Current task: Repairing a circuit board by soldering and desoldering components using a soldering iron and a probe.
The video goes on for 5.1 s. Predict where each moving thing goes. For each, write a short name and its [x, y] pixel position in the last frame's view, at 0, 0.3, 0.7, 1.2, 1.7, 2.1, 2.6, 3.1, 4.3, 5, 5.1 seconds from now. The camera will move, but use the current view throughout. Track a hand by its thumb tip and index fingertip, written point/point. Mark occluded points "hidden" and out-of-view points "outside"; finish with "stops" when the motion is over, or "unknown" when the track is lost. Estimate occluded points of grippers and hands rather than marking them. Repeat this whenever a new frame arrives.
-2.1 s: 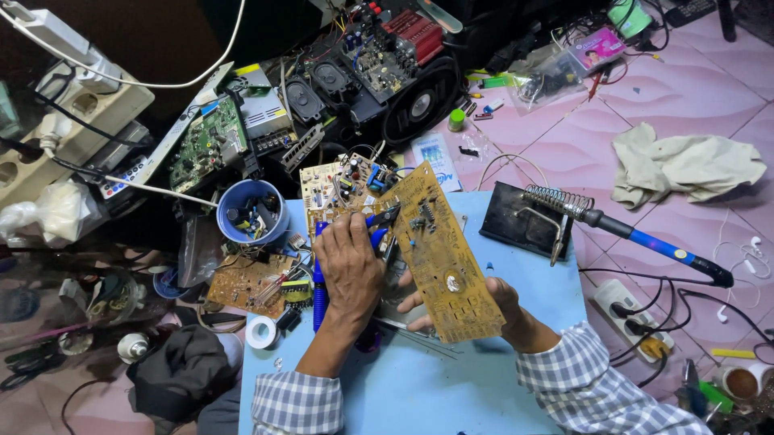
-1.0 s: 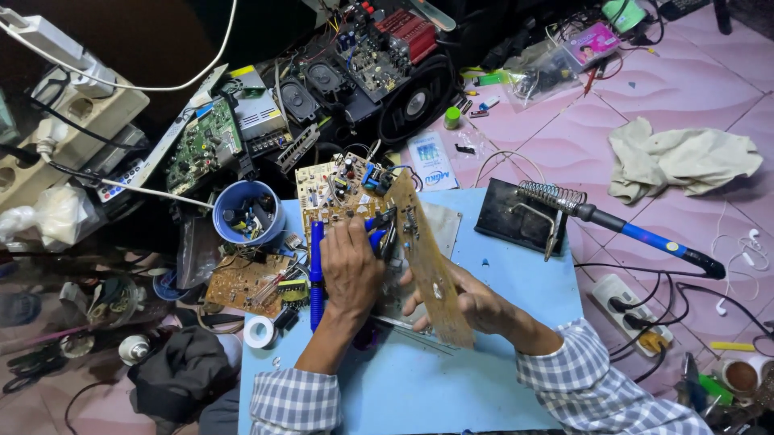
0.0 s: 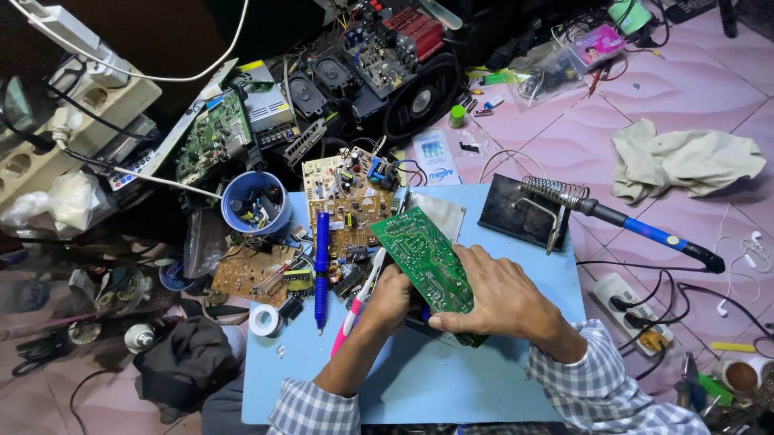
green and brown circuit board: [428, 268] [427, 266] [423, 259] [455, 217] [448, 222] [453, 230] [454, 237] [453, 241] [432, 233] [437, 242] [441, 243]
blue-handled cutting pliers: [423, 312] [421, 308] [429, 306] [397, 254] [354, 226] [318, 222] stops
left hand: [425, 258]/[421, 256] [425, 258]/[425, 257] [428, 265]/[431, 262] [391, 252]/[410, 251] [362, 244]/[342, 222] [384, 201]/[379, 179] [392, 202]/[398, 181] [400, 205]/[403, 187] [413, 204]/[415, 195] [416, 211]/[420, 207] [416, 214]/[421, 209]
right hand: [429, 319]/[452, 246] [430, 316]/[452, 246] [436, 316]/[442, 233] [506, 250]/[435, 227] [504, 249]/[422, 229] [505, 234]/[415, 226] [505, 217]/[416, 239] [510, 236]/[418, 248] [431, 302]/[447, 206] [427, 298]/[450, 209] [430, 301]/[445, 212]

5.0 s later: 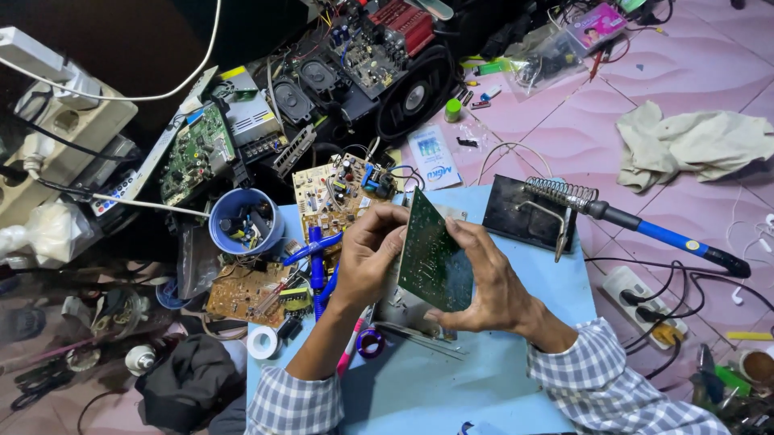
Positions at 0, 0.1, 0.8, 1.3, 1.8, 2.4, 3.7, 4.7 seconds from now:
green and brown circuit board: [433, 256] [438, 258] [465, 255] [471, 248] [468, 256] [471, 252] [464, 222] [461, 235]
metal tweezers: [415, 337] [415, 337] [415, 337] [407, 336] [401, 336] [444, 332] [392, 199] [393, 154]
left hand: [408, 226]/[413, 221] [409, 229]/[413, 224] [423, 235]/[429, 213] [437, 337]/[443, 335] [460, 358]/[458, 354] [447, 335]/[447, 337] [416, 200]/[413, 197] [405, 181]/[413, 166]
right hand: [426, 315]/[446, 219] [430, 318]/[440, 222] [482, 302]/[448, 235] [502, 290]/[448, 225] [488, 279]/[444, 228] [494, 276]/[449, 222] [475, 238]/[440, 187] [472, 290]/[444, 200]

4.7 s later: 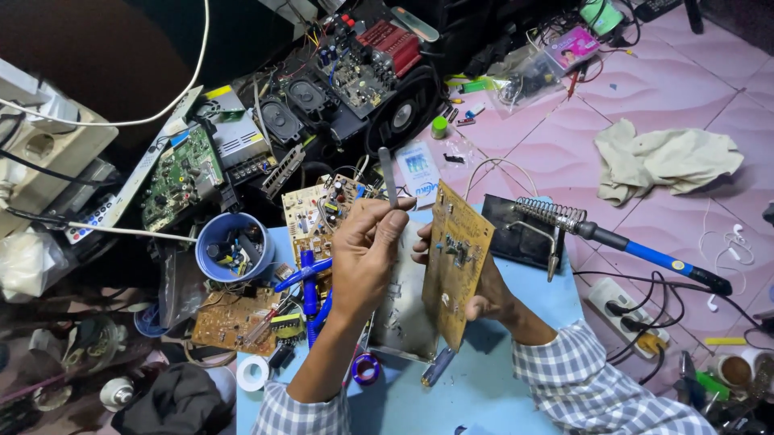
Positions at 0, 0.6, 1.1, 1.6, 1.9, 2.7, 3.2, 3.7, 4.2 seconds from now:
green and brown circuit board: [457, 261] [456, 265] [457, 266] [452, 269] [428, 260] [413, 260] [408, 260] [413, 262] [413, 269]
metal tweezers: [389, 184] [401, 294] [411, 311] [368, 272] [347, 253] [328, 245] [322, 247] [323, 257] [328, 261]
left hand: [402, 212]/[409, 195] [439, 251]/[431, 238] [448, 260]/[442, 251] [443, 266]/[452, 250] [391, 236]/[393, 225] [364, 229]/[373, 214] [355, 241]/[364, 227] [369, 243]/[378, 230] [356, 249]/[390, 228]
right hand: [470, 318]/[438, 225] [447, 331]/[424, 228] [442, 334]/[430, 224] [438, 344]/[434, 223] [417, 330]/[452, 212] [394, 323]/[445, 214] [399, 294]/[446, 222] [399, 299]/[454, 223] [398, 322]/[445, 224]

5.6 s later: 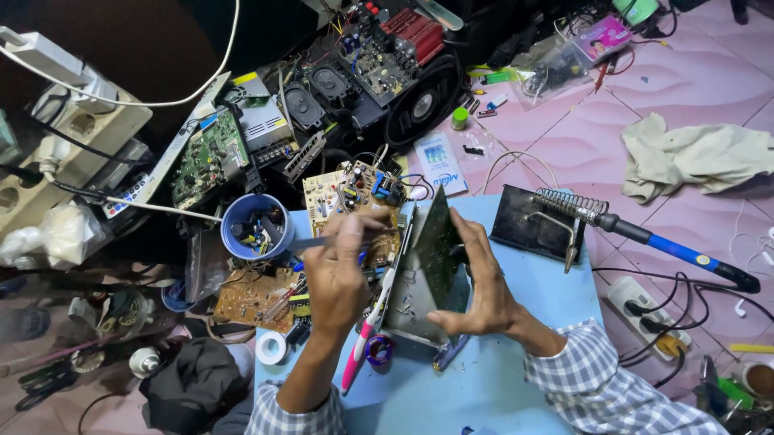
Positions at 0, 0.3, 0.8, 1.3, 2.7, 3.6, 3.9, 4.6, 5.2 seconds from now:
green and brown circuit board: [438, 256] [455, 276] [424, 272] [429, 272] [459, 281] [420, 278] [420, 277] [414, 276] [412, 293]
metal tweezers: [327, 240] [376, 224] [377, 207] [372, 210] [384, 242] [377, 225] [376, 225] [367, 227] [359, 255]
left hand: [353, 218]/[386, 228] [416, 231]/[420, 216] [411, 235]/[416, 238] [404, 231]/[413, 235] [413, 247]/[419, 249] [401, 241]/[412, 246] [402, 242]/[414, 242] [387, 243]/[397, 251] [382, 271]/[386, 274]
right hand: [428, 316]/[451, 210] [473, 332]/[427, 235] [428, 330]/[444, 222] [436, 333]/[430, 234] [491, 334]/[443, 247] [408, 317]/[428, 260] [406, 323]/[428, 264] [423, 333]/[416, 256] [438, 346]/[399, 271]

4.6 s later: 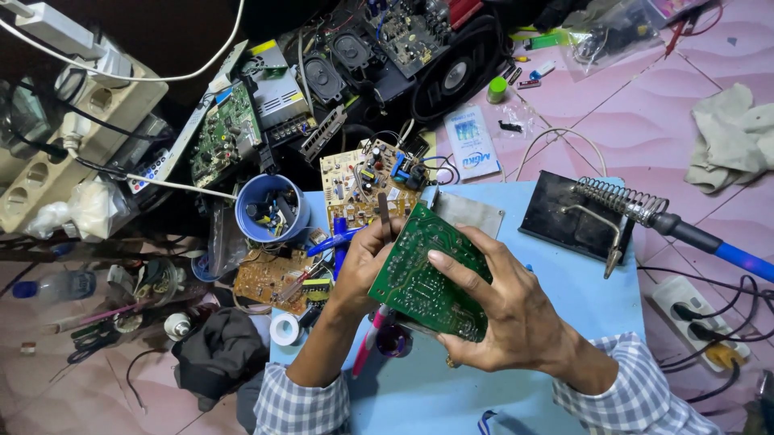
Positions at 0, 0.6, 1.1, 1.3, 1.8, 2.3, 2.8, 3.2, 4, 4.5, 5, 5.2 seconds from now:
green and brown circuit board: [433, 275] [431, 291] [425, 273] [417, 256] [441, 259] [501, 248] [486, 267] [481, 271] [478, 283] stops
metal tweezers: [385, 219] [375, 248] [376, 232] [377, 211] [381, 210] [390, 193] [399, 253] [425, 320] [431, 328] [436, 331] [440, 337] [450, 340]
left hand: [405, 238]/[417, 246] [399, 267]/[404, 269] [396, 247]/[407, 246] [400, 228]/[406, 227] [406, 227]/[409, 225] [401, 210]/[414, 172] [408, 270]/[405, 253] [449, 281]/[458, 269] [446, 295]/[455, 276] [448, 299]/[458, 276] [447, 300]/[458, 280] [447, 300]/[461, 283]
right hand: [441, 335]/[436, 255] [457, 348]/[417, 269] [431, 319]/[413, 260] [426, 300]/[417, 239] [468, 340]/[516, 246] [502, 317]/[486, 193] [497, 328]/[462, 210] [495, 336]/[459, 219] [495, 333]/[454, 225] stops

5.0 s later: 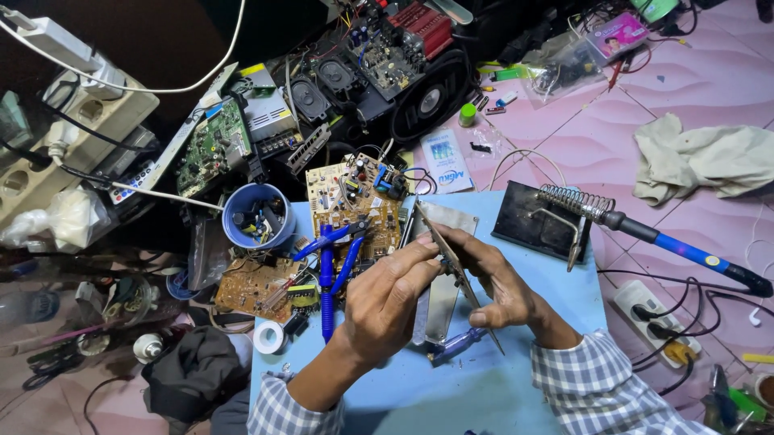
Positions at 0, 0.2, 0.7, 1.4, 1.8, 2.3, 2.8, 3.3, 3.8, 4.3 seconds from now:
green and brown circuit board: [456, 269] [455, 271] [448, 276] [410, 266] [405, 266] [416, 262] [423, 270] [421, 270] [414, 265] [412, 263]
metal tweezers: [422, 314] [431, 317] [382, 319] [331, 258] [328, 258] [328, 256] [324, 257] [325, 256] [328, 254] [322, 251]
blue and black soldering iron: [659, 239] [659, 239] [659, 239] [659, 239] [659, 239] [659, 239] [653, 243] [751, 300] [470, 251] [461, 244]
left hand: [428, 280]/[437, 262] [428, 281]/[439, 266] [395, 289]/[405, 272] [353, 254]/[354, 253] [351, 253]/[351, 254] [353, 248]/[354, 248] [346, 253]/[348, 252] [347, 253]/[349, 252] [351, 248]/[353, 246] [349, 246]/[349, 245]
right hand: [472, 317]/[432, 225] [474, 317]/[432, 227] [457, 323]/[425, 232] [406, 311]/[404, 231] [406, 319]/[406, 233] [428, 311]/[439, 229] [674, 251]/[673, 238] outside/[749, 331] [461, 255]/[463, 248] [472, 267]/[462, 246]

